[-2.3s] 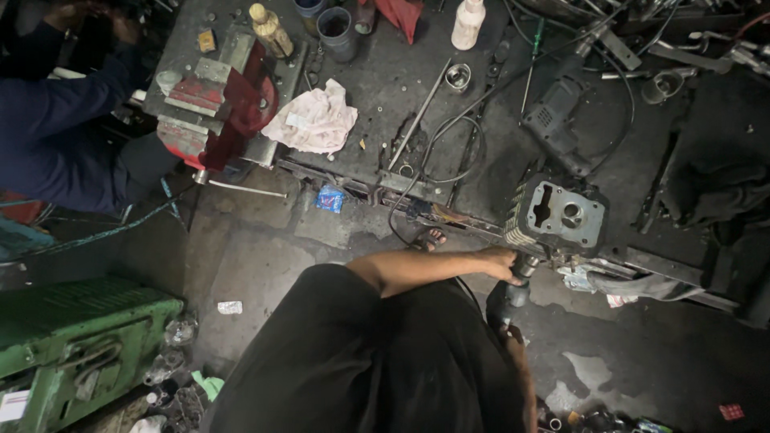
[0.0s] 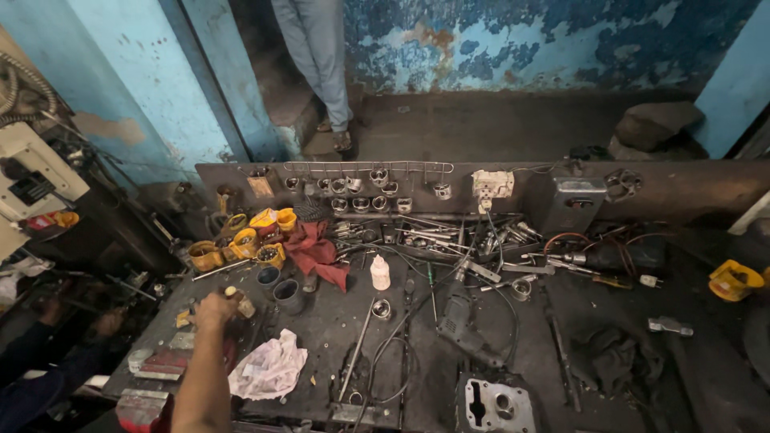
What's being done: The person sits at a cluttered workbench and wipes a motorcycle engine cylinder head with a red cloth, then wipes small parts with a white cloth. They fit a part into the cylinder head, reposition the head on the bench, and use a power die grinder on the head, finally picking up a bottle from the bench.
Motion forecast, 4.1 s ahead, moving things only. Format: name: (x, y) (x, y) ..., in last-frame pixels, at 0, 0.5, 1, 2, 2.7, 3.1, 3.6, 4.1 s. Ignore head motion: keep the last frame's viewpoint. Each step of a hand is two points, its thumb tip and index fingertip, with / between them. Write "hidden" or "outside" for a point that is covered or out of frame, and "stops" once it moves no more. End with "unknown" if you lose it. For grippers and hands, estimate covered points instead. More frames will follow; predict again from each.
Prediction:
grimy yellowish plastic bottle: (239, 303) (212, 245) (341, 321) (460, 374) (467, 379) (472, 377) (432, 319) (404, 291)
left hand: (252, 287)/(231, 282) (218, 231)/(192, 233) (370, 329)/(357, 312) (457, 394)/(467, 358) (470, 400)/(479, 364) (473, 395)/(481, 364) (444, 331)/(441, 302) (426, 292)/(402, 274)

